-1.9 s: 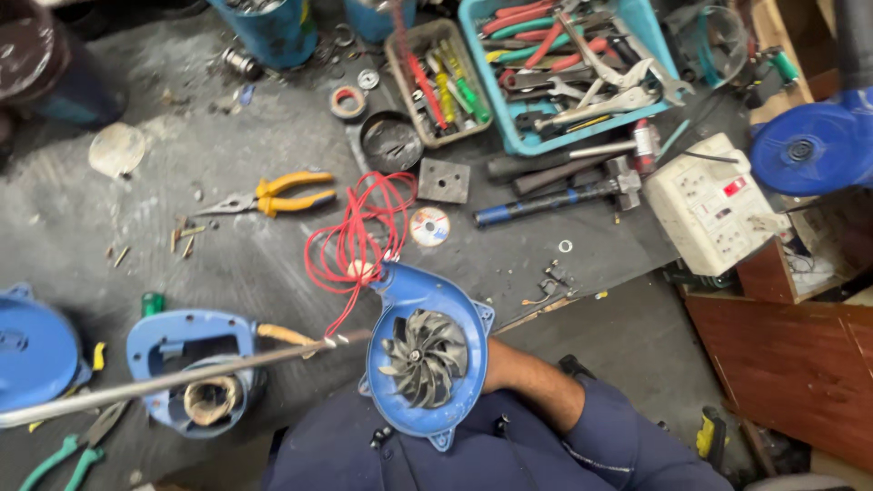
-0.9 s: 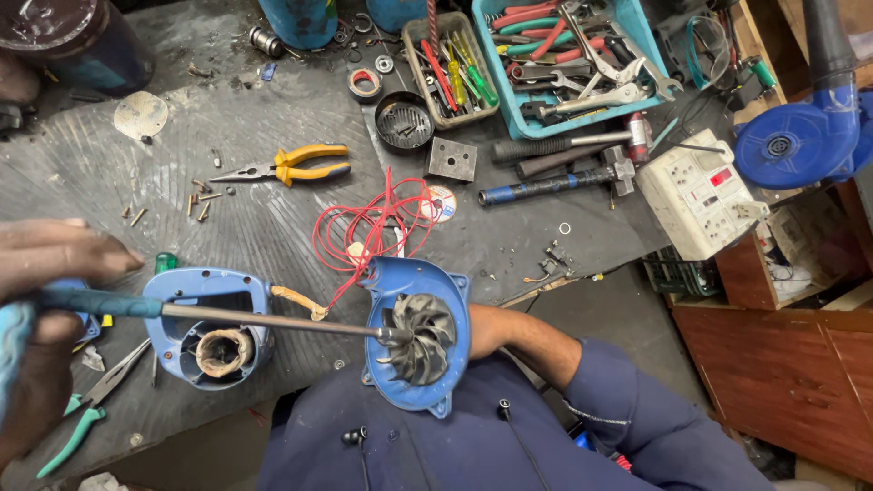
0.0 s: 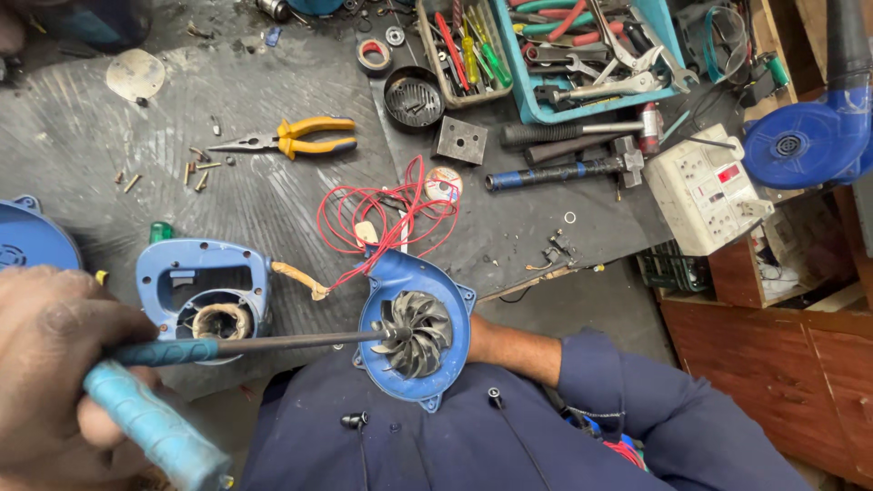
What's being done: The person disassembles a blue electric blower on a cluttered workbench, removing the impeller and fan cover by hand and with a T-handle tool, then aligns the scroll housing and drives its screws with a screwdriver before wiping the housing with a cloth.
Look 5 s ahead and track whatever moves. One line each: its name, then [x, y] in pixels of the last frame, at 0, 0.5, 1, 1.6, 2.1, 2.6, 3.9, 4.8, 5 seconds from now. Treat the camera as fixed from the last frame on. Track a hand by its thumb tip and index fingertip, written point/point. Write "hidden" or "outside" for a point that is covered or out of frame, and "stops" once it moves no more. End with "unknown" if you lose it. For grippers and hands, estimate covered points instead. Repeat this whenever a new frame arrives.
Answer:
T-handle socket wrench with blue grip: [211, 349] [182, 308] [164, 258] [143, 339] [93, 339] [92, 339] [136, 304] [122, 282] [156, 299]
blue blower scroll housing with rotor: [415, 327] [418, 295] [430, 270] [429, 250] [381, 286] [392, 285] [415, 280] [398, 289] [413, 275]
dark grey impeller fan: [413, 334] [418, 299] [430, 274] [429, 254] [382, 287] [392, 283] [410, 283] [400, 292] [418, 277]
left hand: [196, 299]/[150, 287] outside/[81, 326] [66, 288]/[90, 274] [25, 363]/[51, 285] outside outside/[33, 293] [34, 264]/[66, 259] [24, 257]/[73, 208] [77, 254]/[97, 245]
right hand: [414, 366]/[394, 311] [414, 298]/[407, 271] [460, 298]/[450, 260] [455, 265]/[460, 217] [421, 303]/[406, 267] [443, 303]/[421, 276] [452, 289]/[443, 263] [413, 312]/[404, 288] [428, 280]/[431, 262]

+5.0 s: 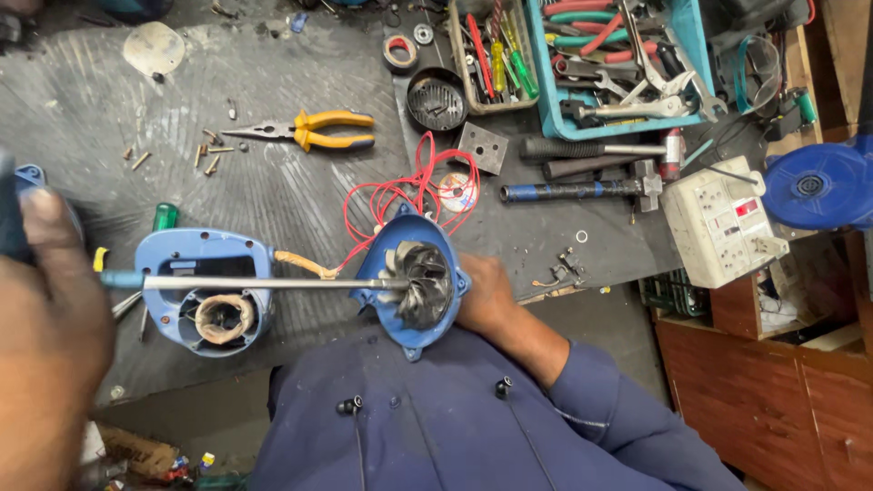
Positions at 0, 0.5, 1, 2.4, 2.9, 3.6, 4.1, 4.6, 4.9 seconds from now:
T-handle socket wrench with blue grip: [157, 282] [132, 421] [158, 264] [36, 330] [52, 356] [98, 434] [202, 380] [162, 336] [130, 386]
blue blower scroll housing with rotor: [412, 281] [394, 306] [399, 298] [377, 324] [341, 352] [389, 293] [395, 318] [428, 257] [386, 275]
dark grey impeller fan: [416, 284] [399, 309] [405, 299] [383, 328] [346, 355] [394, 296] [401, 320] [432, 263] [390, 274]
left hand: [84, 233]/[103, 223] [70, 334]/[142, 292] [89, 182]/[121, 143] outside outside [32, 371]/[130, 315] [116, 328]/[164, 242] [107, 283]/[159, 263] outside
right hand: [426, 287]/[431, 269] [413, 334]/[383, 285] [400, 322]/[388, 285] [363, 366]/[351, 325] [348, 412]/[321, 363] [384, 306]/[383, 275] [415, 362]/[372, 318] [430, 259]/[441, 227] [389, 282]/[382, 251]

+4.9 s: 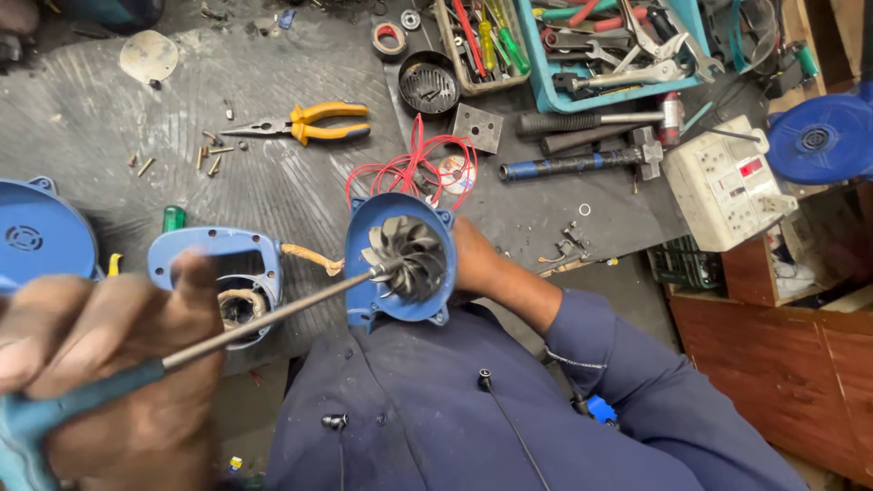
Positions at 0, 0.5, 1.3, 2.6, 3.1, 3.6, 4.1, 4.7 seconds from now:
T-handle socket wrench with blue grip: [164, 366] [159, 204] [132, 148] outside [33, 210] [61, 150] [64, 183] [68, 176]
blue blower scroll housing with rotor: [401, 259] [402, 259] [354, 223] [374, 201] [378, 198] [383, 200] [368, 199] [349, 244]
dark grey impeller fan: [405, 258] [409, 259] [333, 221] [365, 203] [369, 199] [374, 200] [349, 192] [354, 259]
left hand: outside/[20, 205] [195, 213]/[159, 171] [203, 149]/[177, 148] outside outside [86, 136]/[61, 138] [51, 171]/[50, 161] [375, 327]/[281, 173]
right hand: [405, 266]/[396, 236] [400, 288]/[391, 232] [391, 256]/[375, 210] [404, 224]/[401, 184] [406, 220]/[403, 177] [408, 225]/[404, 183] [397, 226]/[397, 187] [368, 262]/[355, 217]

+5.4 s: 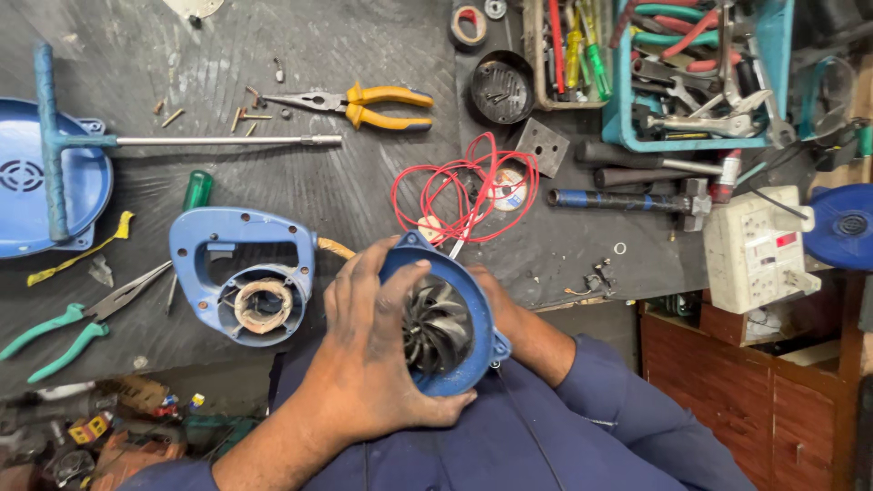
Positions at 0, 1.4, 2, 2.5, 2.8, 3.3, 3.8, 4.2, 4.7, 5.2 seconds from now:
blue blower scroll housing with rotor: [434, 321] [423, 330] [379, 353] [404, 369] [400, 394] [340, 421] [353, 400] [401, 382] [408, 339] [415, 288]
dark grey impeller fan: [431, 325] [427, 328] [377, 358] [123, 229] [98, 123] [127, 120] stops
left hand: [459, 396]/[417, 257] [416, 368]/[412, 337] [369, 420]/[363, 314] [147, 316]/[65, 142] [154, 169]/[68, 69] [288, 483]/[306, 452] [328, 428]/[331, 407] [380, 390]/[382, 372] [410, 377]/[398, 353] [385, 355]/[365, 357]
right hand: [426, 321]/[409, 281] [426, 372]/[406, 314] [371, 395]/[369, 309] [373, 391]/[382, 307] [378, 406]/[390, 327] [309, 476]/[319, 401] [347, 422]/[371, 369] [388, 395]/[396, 343] [403, 358]/[443, 313] [417, 351]/[410, 302]

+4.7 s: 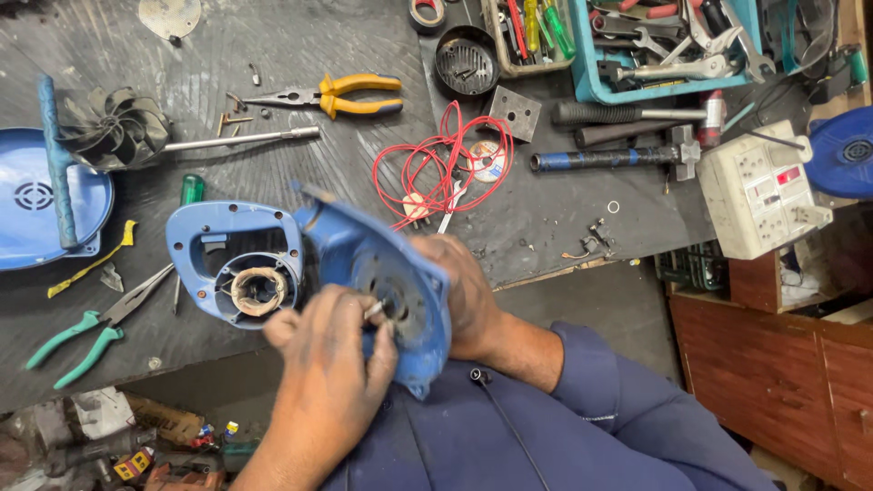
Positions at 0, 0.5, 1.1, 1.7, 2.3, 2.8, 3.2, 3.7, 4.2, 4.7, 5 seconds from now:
blue blower scroll housing with rotor: [386, 293] [401, 259] [383, 280] [394, 269] [428, 253] [427, 240] [404, 211] [403, 228] [408, 227] [398, 233] [398, 245]
yellow-handled long-nose pliers: [326, 97] [326, 97] [326, 97] [326, 97] [333, 98] [220, 12] [209, 218] [274, 262] [306, 285] [313, 280] [312, 280]
left hand: [392, 331]/[376, 306] [358, 302]/[334, 302] [374, 307]/[376, 274] [380, 302]/[374, 262] [344, 115]/[338, 50] [260, 44]/outside [207, 278]/[211, 184] [281, 309]/[261, 226] [263, 320]/[292, 256] [265, 310]/[301, 245] [263, 315]/[303, 256]
right hand: [389, 320]/[413, 257] [411, 322]/[398, 274] [388, 327]/[374, 268] [392, 314]/[382, 253] [394, 254]/[403, 200] [392, 255]/[397, 201] [417, 279]/[404, 224] [452, 295]/[415, 227] [437, 309]/[417, 212] [442, 309]/[409, 228] [456, 303]/[410, 225]

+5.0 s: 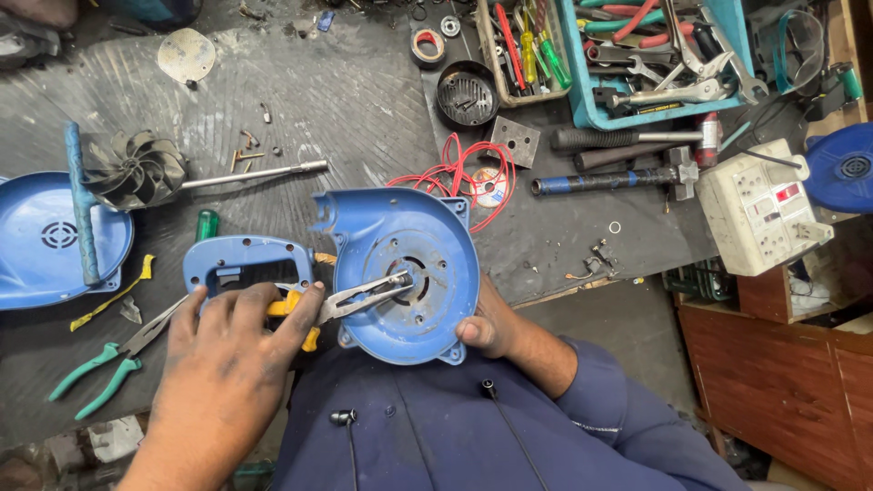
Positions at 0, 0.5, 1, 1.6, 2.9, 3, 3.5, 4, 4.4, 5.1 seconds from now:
blue blower scroll housing with rotor: [404, 276] [420, 310] [410, 328] [437, 356] [431, 326] [426, 326] [421, 327] [421, 311] [390, 282] [463, 305]
yellow-handled long-nose pliers: [321, 308] [324, 331] [313, 337] [329, 364] [366, 382] [364, 382] [357, 387] [345, 362] [334, 367] [323, 236]
left hand: [274, 348]/[313, 289] [274, 358]/[320, 305] [253, 355]/[319, 306] [282, 379]/[324, 338] [345, 431]/[354, 361] [344, 429]/[353, 361] [344, 431]/[345, 363] [326, 410]/[346, 327] [351, 386]/[327, 339] [314, 294]/[297, 219]
right hand: [462, 333]/[416, 253] [512, 328]/[418, 276] [495, 312]/[412, 288] [476, 362]/[411, 324] [464, 377]/[427, 342] [457, 366]/[427, 316] [447, 355]/[429, 317] [441, 347]/[426, 310] [421, 320]/[415, 294] [444, 337]/[431, 296]

